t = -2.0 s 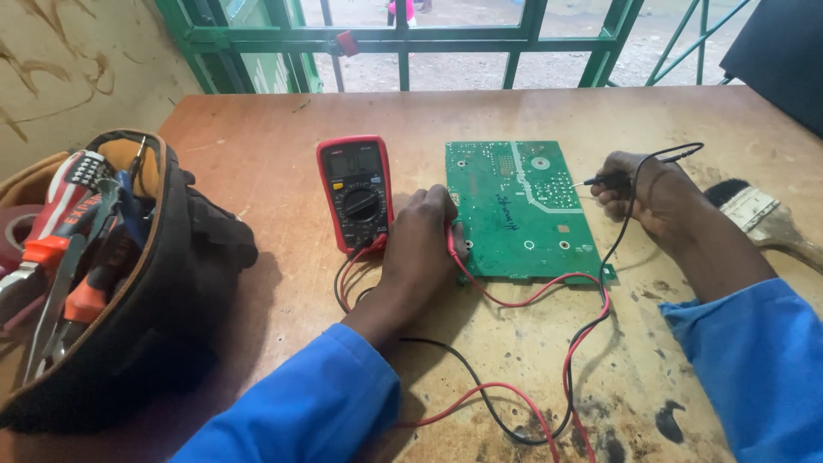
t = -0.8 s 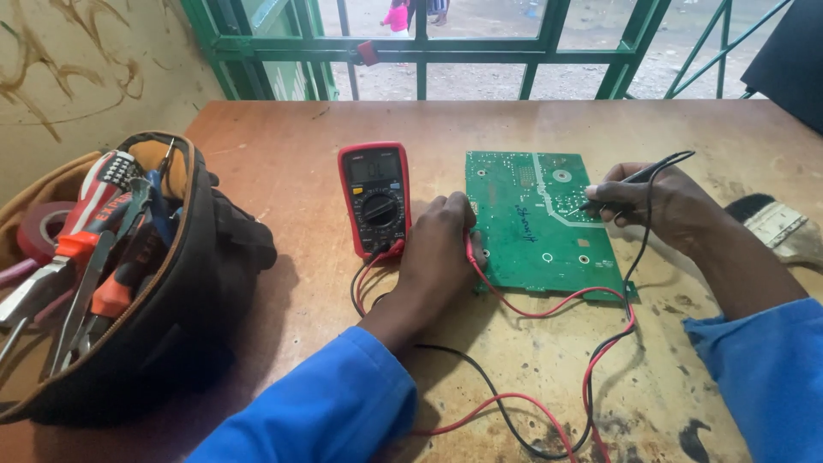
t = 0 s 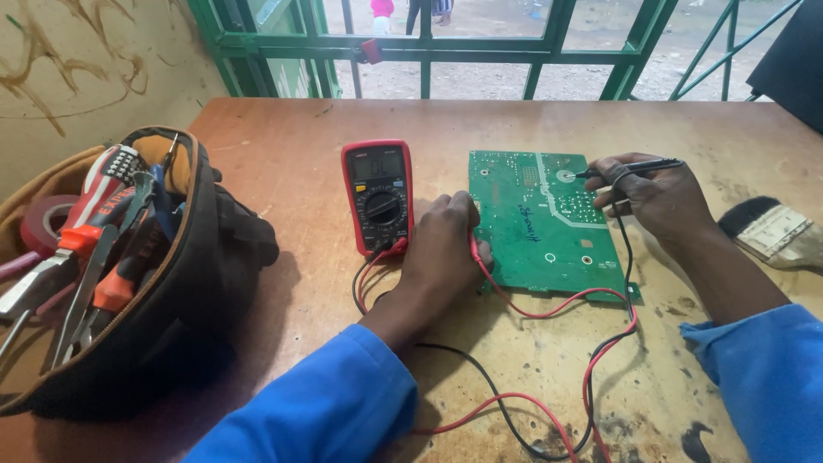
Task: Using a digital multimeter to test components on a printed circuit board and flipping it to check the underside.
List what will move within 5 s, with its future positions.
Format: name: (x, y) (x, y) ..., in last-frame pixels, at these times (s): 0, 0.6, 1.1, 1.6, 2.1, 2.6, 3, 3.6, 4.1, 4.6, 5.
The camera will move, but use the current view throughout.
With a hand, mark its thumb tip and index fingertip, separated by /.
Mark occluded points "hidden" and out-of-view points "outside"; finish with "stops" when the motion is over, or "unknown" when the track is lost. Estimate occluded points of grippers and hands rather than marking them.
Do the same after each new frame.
black multimeter probe: (628, 170) (627, 169) (629, 169) (626, 169) (624, 169) (591, 173) (570, 177) (558, 177) stops
red multimeter probe: (472, 242) (471, 241) (471, 243) (458, 226) (461, 231) (472, 237) (474, 240) (474, 243) (474, 246) stops
left hand: (475, 249)/(471, 232) (470, 244)/(467, 230) (457, 248)/(464, 233) (473, 222)/(472, 216) (472, 216)/(469, 224) (481, 237)/(473, 227) (479, 239)/(472, 228) (477, 240)/(471, 230) (476, 243)/(470, 233) stops
right hand: (602, 165)/(591, 170) (600, 165)/(587, 173) (600, 163)/(588, 172) (593, 164)/(587, 166) (592, 166)/(584, 165) (576, 176)/(562, 162) (561, 175)/(549, 157) (547, 177)/(539, 160) (544, 184)/(539, 162) stops

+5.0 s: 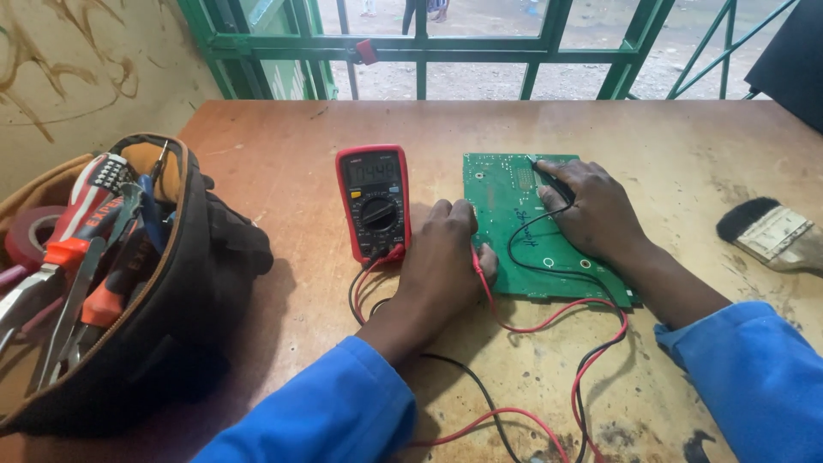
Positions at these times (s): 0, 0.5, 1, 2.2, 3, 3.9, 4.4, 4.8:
red multimeter probe: (475, 255) (476, 257) (476, 257) (475, 257) (475, 257) (477, 253) (476, 247) (506, 193)
left hand: (477, 250)/(471, 237) (479, 251)/(471, 239) (479, 251)/(472, 238) (480, 252)/(471, 237) (482, 251)/(473, 236) (477, 249)/(471, 237) (476, 248)/(473, 227) (511, 188)/(518, 177)

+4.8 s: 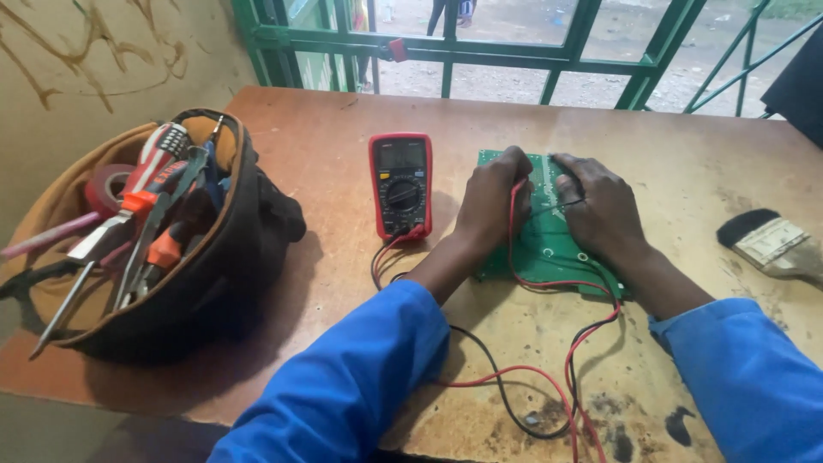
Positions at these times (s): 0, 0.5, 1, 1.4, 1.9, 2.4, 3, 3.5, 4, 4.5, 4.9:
black multimeter probe: (568, 177) (575, 191) (591, 190) (587, 186) (574, 187) stops
right hand: (563, 176)/(554, 157) (548, 186)/(560, 184) (566, 185)/(549, 180) (562, 184)/(555, 173) (555, 185)/(545, 173) stops

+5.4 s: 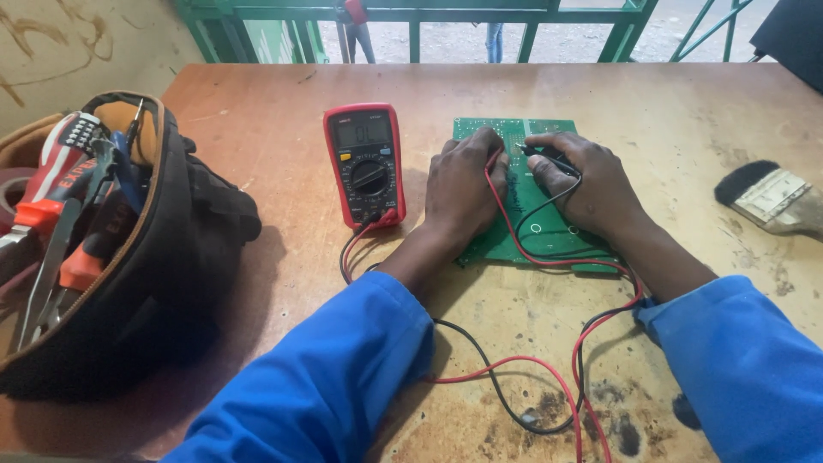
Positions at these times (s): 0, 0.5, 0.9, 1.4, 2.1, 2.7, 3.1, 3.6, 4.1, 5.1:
black multimeter probe: (553, 157) (553, 157) (552, 157) (553, 157) (552, 157) (574, 151) (565, 154) stops
right hand: (532, 157)/(522, 139) (531, 160)/(521, 140) (532, 156)/(522, 138) (532, 157)/(521, 140) (531, 157)/(522, 139) (551, 149)/(543, 138) (545, 154)/(535, 140) stops

